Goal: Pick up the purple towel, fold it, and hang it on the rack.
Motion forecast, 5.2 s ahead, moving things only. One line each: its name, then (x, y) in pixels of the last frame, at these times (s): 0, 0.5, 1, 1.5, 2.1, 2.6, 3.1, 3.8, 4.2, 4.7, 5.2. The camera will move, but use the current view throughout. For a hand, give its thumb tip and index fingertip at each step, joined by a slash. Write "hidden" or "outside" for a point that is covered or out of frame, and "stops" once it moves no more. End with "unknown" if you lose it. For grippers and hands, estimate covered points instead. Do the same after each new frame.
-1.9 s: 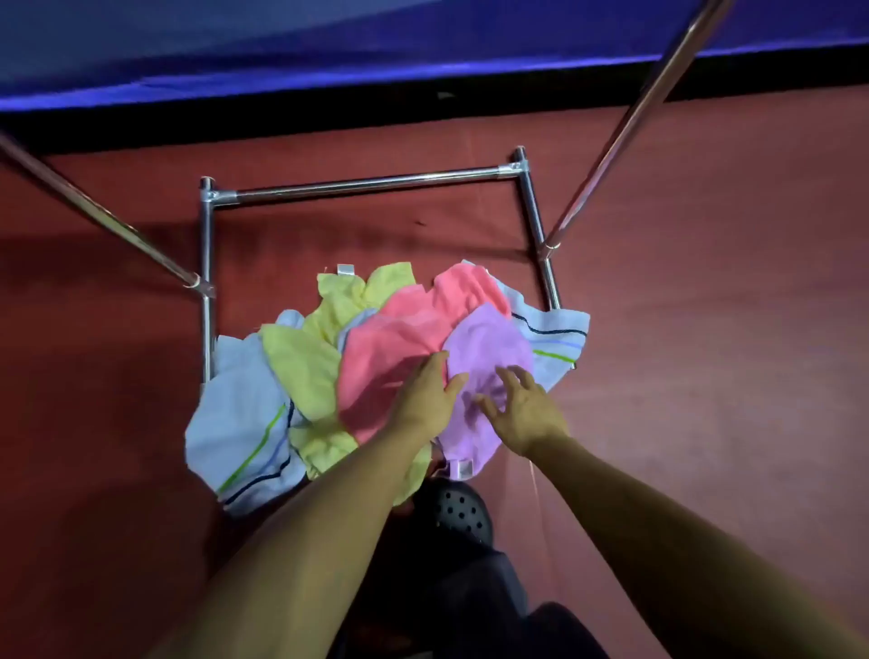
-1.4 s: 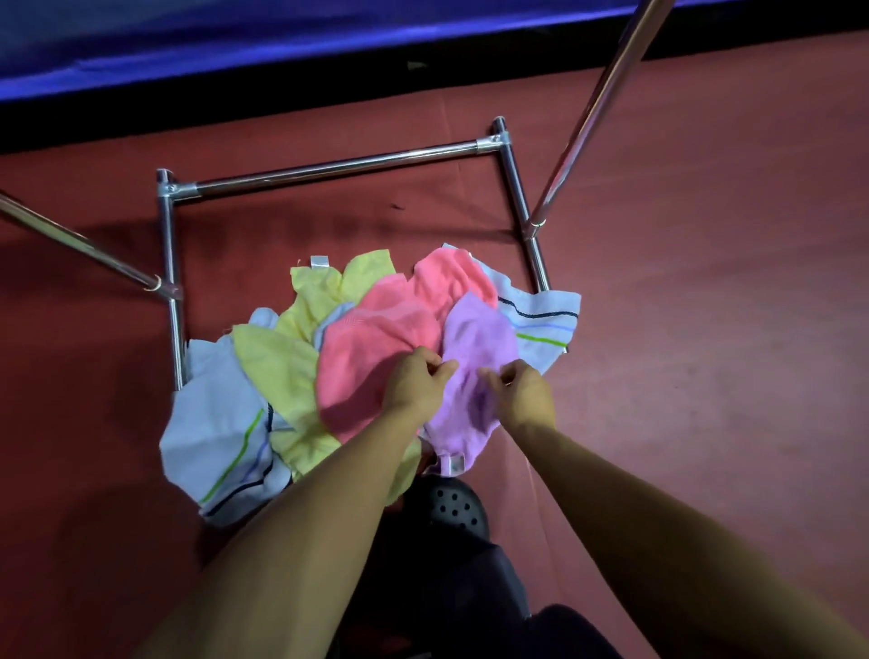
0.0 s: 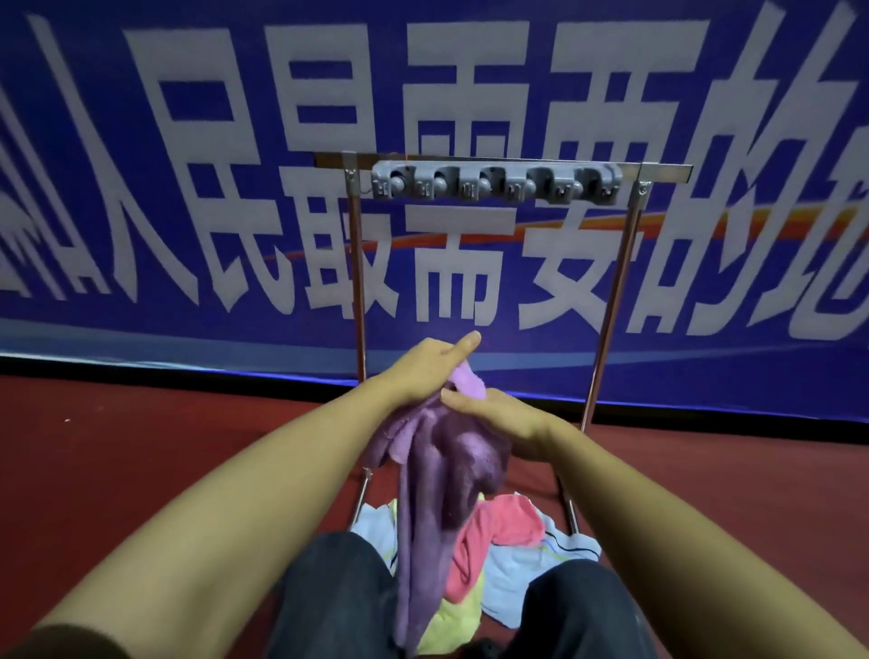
purple towel: (437, 476) (466, 467) (465, 501) (454, 475) (449, 507) (462, 475) (448, 480) (459, 473) (459, 446) (461, 457) (456, 480)
left hand: (479, 334)/(473, 386) (430, 381)/(455, 413) (442, 449)/(454, 453) (400, 407)/(399, 411) (409, 403)/(410, 416) (394, 412)/(391, 418) (377, 400)/(373, 408) (370, 412)/(375, 414) (366, 378)/(369, 371) (365, 397)/(367, 395) (360, 425)/(351, 424)
right hand: (439, 395)/(433, 410) (491, 374)/(475, 381) (485, 405)/(478, 407) (511, 441)/(510, 457) (492, 457)/(481, 456) (551, 407)/(534, 415) (547, 405)/(545, 421) (555, 403)/(551, 401) (562, 382)/(561, 373) (556, 392)/(559, 392) (540, 428)/(554, 432)

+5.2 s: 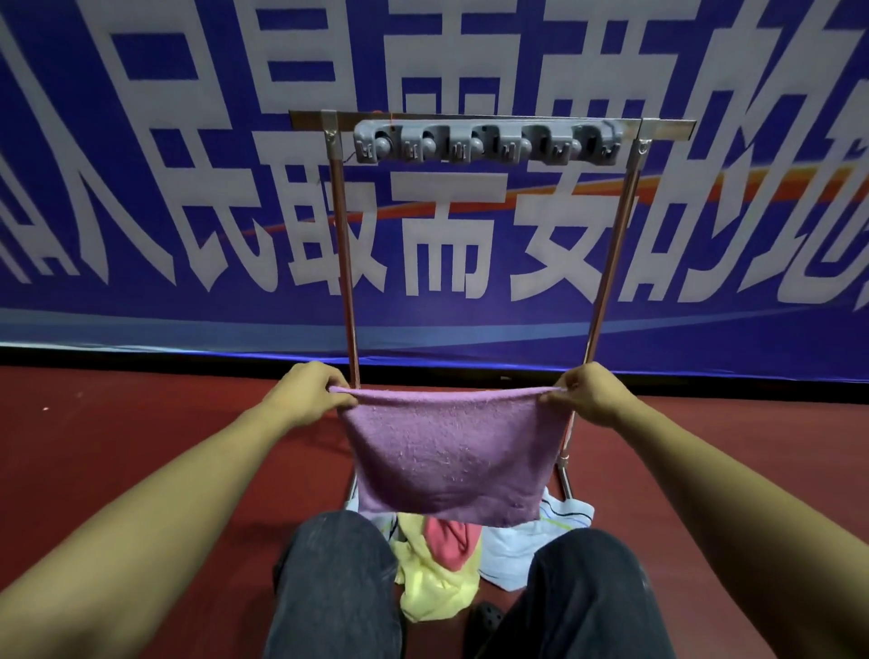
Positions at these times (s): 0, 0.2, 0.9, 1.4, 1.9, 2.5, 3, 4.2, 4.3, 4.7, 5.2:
purple towel: (455, 455) (450, 443) (459, 455) (460, 576) (457, 579) (446, 566) (441, 560) (458, 456) (458, 462) (458, 460) (457, 469)
left hand: (354, 403)/(345, 403) (346, 378)/(344, 383) (333, 388)/(341, 400) (341, 511)/(350, 531) (323, 498)/(330, 518) (334, 493)/(302, 507) (344, 503)/(333, 519) (348, 453)/(368, 429) (338, 473)/(370, 430) (322, 493)/(371, 430) (344, 458)/(360, 449)
right hand: (539, 400)/(553, 403) (535, 387)/(558, 401) (574, 394)/(571, 409) (574, 519)/(571, 537) (581, 503)/(585, 526) (521, 493)/(568, 496) (525, 517)/(538, 507) (573, 436)/(562, 417) (568, 457)/(550, 430) (574, 509)/(541, 448) (559, 454)/(563, 455)

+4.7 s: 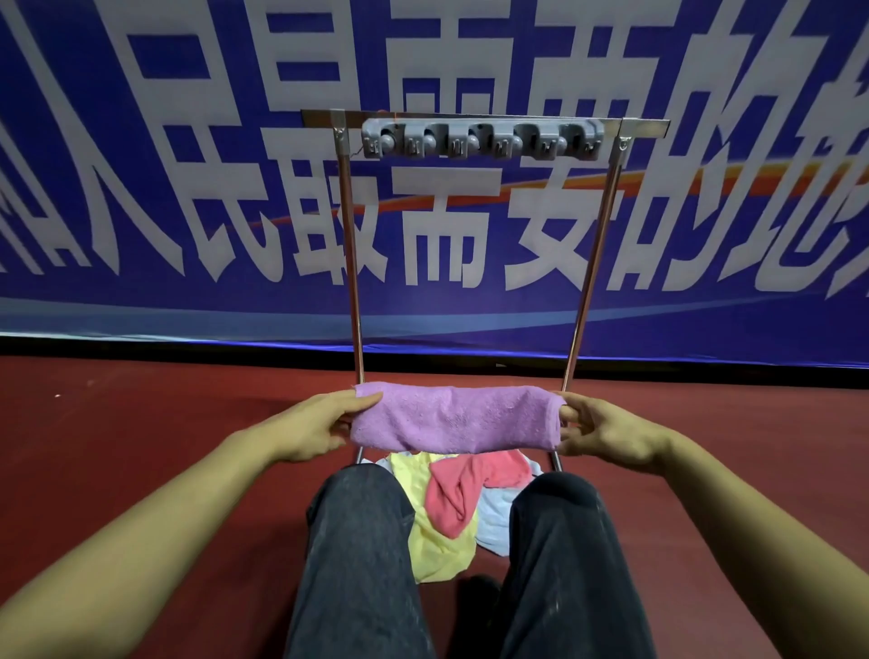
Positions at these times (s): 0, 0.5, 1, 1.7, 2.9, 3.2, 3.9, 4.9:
purple towel: (458, 417) (456, 425) (457, 441) (459, 415) (464, 429) (464, 406) (463, 410) (479, 387)
left hand: (338, 447)/(380, 394) (357, 418)/(371, 409) (372, 376)/(404, 411) (365, 385)/(351, 378) (379, 412)/(360, 424) (367, 379)/(375, 379) (373, 370)/(362, 393) (440, 348)/(474, 370)
right hand: (556, 454)/(529, 406) (544, 410)/(548, 412) (561, 374)/(539, 420) (566, 389)/(569, 385) (550, 415)/(580, 427) (555, 385)/(559, 397) (544, 379)/(557, 404) (473, 365)/(477, 378)

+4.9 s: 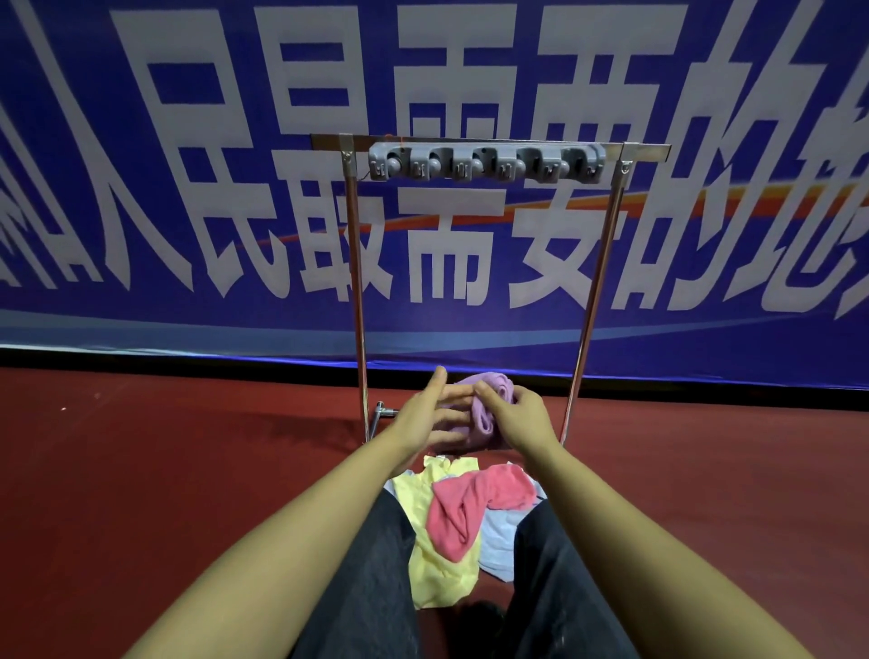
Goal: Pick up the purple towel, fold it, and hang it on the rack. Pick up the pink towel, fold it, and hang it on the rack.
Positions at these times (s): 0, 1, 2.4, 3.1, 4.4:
purple towel: (482, 408) (455, 442) (404, 196) (378, 189) (379, 202)
left hand: (443, 369)/(477, 391) (440, 379)/(442, 403) (372, 193)/(380, 208) (361, 197)/(367, 184) (436, 401)/(427, 396)
right hand: (476, 386)/(480, 399) (448, 419)/(442, 411) (430, 186)/(415, 167) (395, 194)/(384, 181) (471, 410)/(478, 399)

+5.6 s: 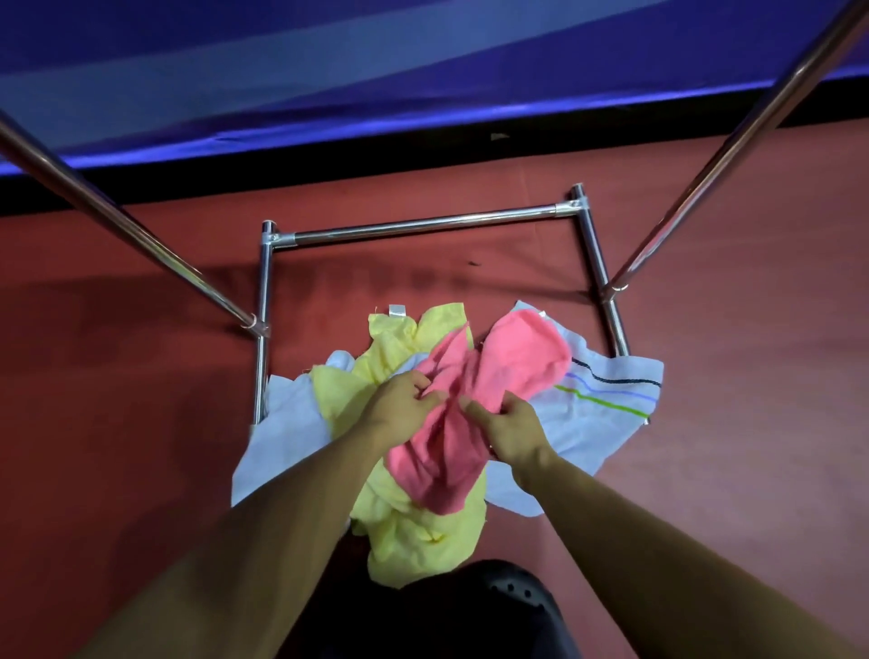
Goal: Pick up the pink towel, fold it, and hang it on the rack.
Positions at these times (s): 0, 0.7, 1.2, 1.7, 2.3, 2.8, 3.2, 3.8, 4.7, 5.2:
left hand: (440, 393)/(427, 406) (36, 333)/(108, 364) unknown
right hand: (462, 402)/(470, 403) (758, 466)/(680, 525) unknown

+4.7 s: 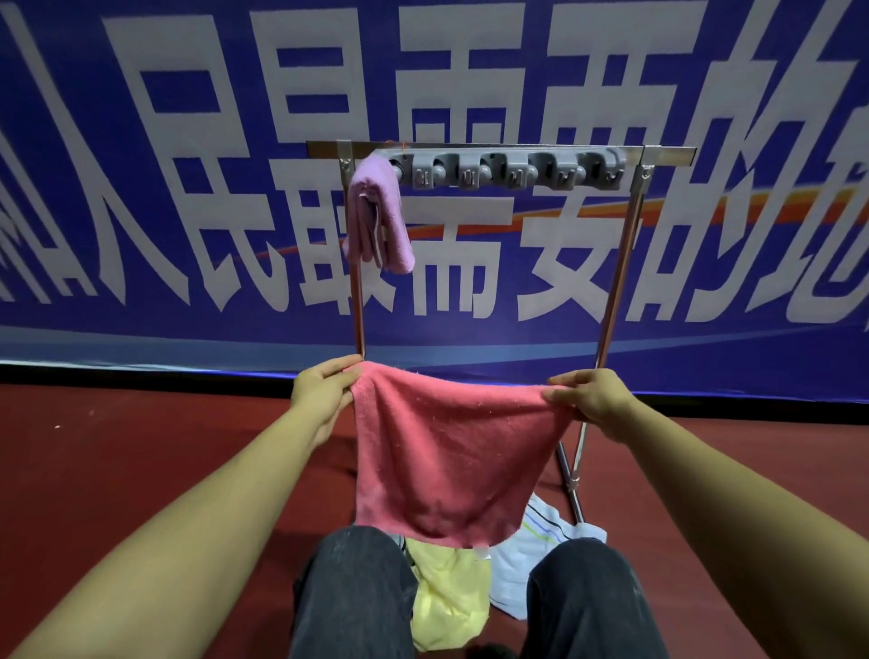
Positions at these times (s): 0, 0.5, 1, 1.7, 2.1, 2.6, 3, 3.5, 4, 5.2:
pink towel: (451, 451) (445, 455) (451, 455) (465, 472) (463, 457) (459, 432) (469, 460) (465, 449) (479, 441) (464, 456)
left hand: (359, 375)/(361, 361) (356, 369)/(357, 357) (355, 383)/(361, 384) (358, 385)/(366, 388) (372, 409)/(364, 403) (353, 354)/(351, 370) (371, 344)/(369, 362) (431, 341)/(435, 349) (482, 390)/(480, 395) (439, 398)/(441, 389)
right hand: (542, 396)/(548, 387) (553, 390)/(557, 405) (551, 415)/(550, 408) (550, 394)/(557, 410) (554, 411)/(571, 416) (563, 363)/(567, 379) (544, 354)/(557, 359) (453, 386)/(471, 395) (481, 344)/(479, 352) (488, 394)/(496, 376)

